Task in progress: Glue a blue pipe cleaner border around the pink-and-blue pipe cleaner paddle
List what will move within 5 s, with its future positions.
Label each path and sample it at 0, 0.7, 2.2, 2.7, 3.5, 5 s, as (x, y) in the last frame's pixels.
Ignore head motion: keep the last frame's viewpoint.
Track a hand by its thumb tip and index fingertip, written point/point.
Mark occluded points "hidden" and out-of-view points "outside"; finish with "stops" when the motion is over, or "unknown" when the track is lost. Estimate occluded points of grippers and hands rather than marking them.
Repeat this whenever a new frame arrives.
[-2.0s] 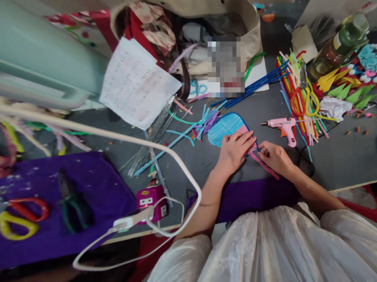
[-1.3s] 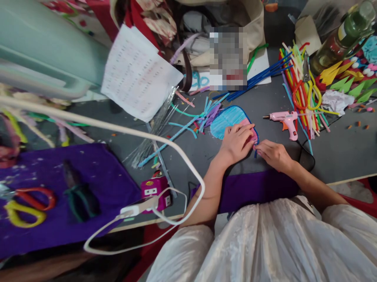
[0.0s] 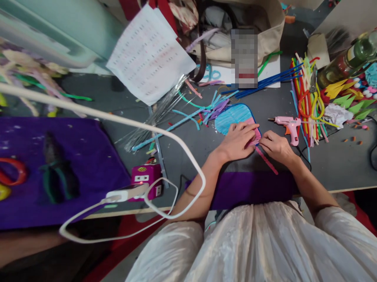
left hand: (254, 146)/(253, 144) (253, 145)/(253, 145) (253, 146)/(252, 144) (252, 147)/(254, 144) (255, 145)/(254, 144) (257, 143)/(264, 138)
right hand: (261, 142)/(259, 146) (261, 140)/(260, 142) (259, 138)/(259, 140) (259, 138)/(259, 140) (259, 143)/(258, 139) (290, 135)/(294, 129)

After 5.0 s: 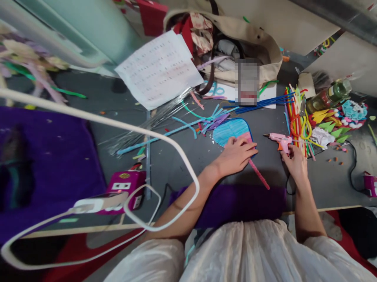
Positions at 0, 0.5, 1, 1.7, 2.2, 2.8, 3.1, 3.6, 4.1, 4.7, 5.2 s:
pink hot glue gun: (282, 140) (293, 134) (267, 140) (263, 139) (264, 138) (263, 139) (264, 139) (264, 141) (265, 141) (265, 142) (266, 146)
right hand: (282, 152)/(286, 147) (286, 147)/(286, 146) (266, 147)/(265, 143) (263, 145)/(263, 141) (262, 144)/(263, 140) (262, 145)/(263, 142) (263, 146)/(263, 143) (264, 148)/(264, 144) (263, 147)/(264, 144) (265, 150)/(265, 147) (266, 152)/(266, 149)

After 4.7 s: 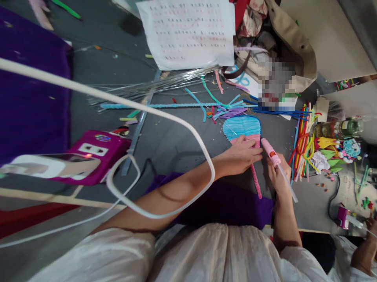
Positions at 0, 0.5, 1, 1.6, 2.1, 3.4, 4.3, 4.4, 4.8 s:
pink hot glue gun: (271, 152) (271, 155) (271, 156) (273, 158) (275, 161) (283, 145) stops
dark blue pipe cleaner: (260, 125) (260, 125) (260, 125) (260, 125) (260, 125) (260, 125) (259, 133) stops
right hand: (270, 159)/(268, 156) (270, 162)/(268, 159) (270, 162)/(269, 160) (271, 166)/(270, 163) (272, 167)/(271, 164) (281, 155)/(285, 150) (258, 151)/(253, 146) stops

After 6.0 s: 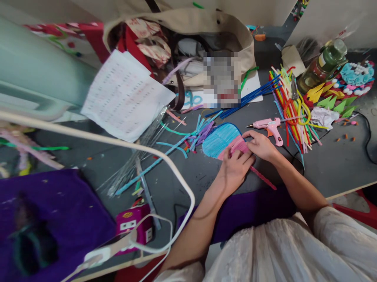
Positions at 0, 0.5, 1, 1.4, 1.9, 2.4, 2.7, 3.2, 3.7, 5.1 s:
right hand: (248, 144)/(242, 139) (248, 144)/(242, 139) (248, 144)/(242, 139) (248, 144)/(242, 140) (247, 144)/(241, 140) (248, 144)/(241, 140) (248, 144)/(242, 140) (248, 143)/(243, 142) (249, 143)/(243, 141) (256, 154)/(253, 156)

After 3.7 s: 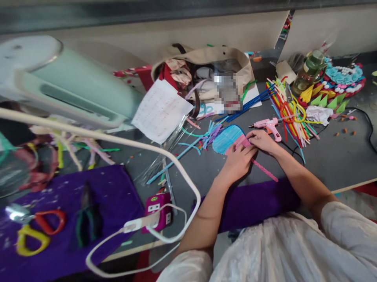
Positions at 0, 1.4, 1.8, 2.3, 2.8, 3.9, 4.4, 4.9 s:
right hand: (251, 141)/(246, 140) (258, 150)/(255, 152) (257, 147)/(252, 147) (250, 139)/(242, 131) (250, 140)/(242, 133) (259, 153)/(254, 152) stops

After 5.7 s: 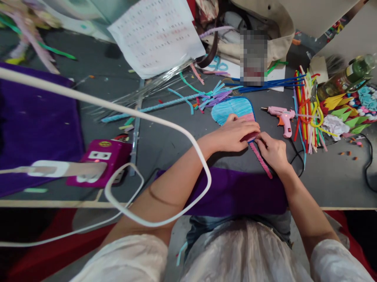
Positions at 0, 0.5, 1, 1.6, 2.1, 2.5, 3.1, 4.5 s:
left hand: (244, 141)/(258, 137) (243, 138)/(258, 137) (246, 139)/(258, 137) (246, 139)/(258, 137) (251, 139)/(260, 138) (255, 143)/(260, 138) (252, 142)/(260, 138) (251, 142)/(259, 138)
right hand: (258, 140)/(255, 140) (261, 140)/(259, 141) (261, 142)/(256, 140) (262, 141)/(256, 139) (262, 143)/(254, 141) (262, 144)/(253, 143) stops

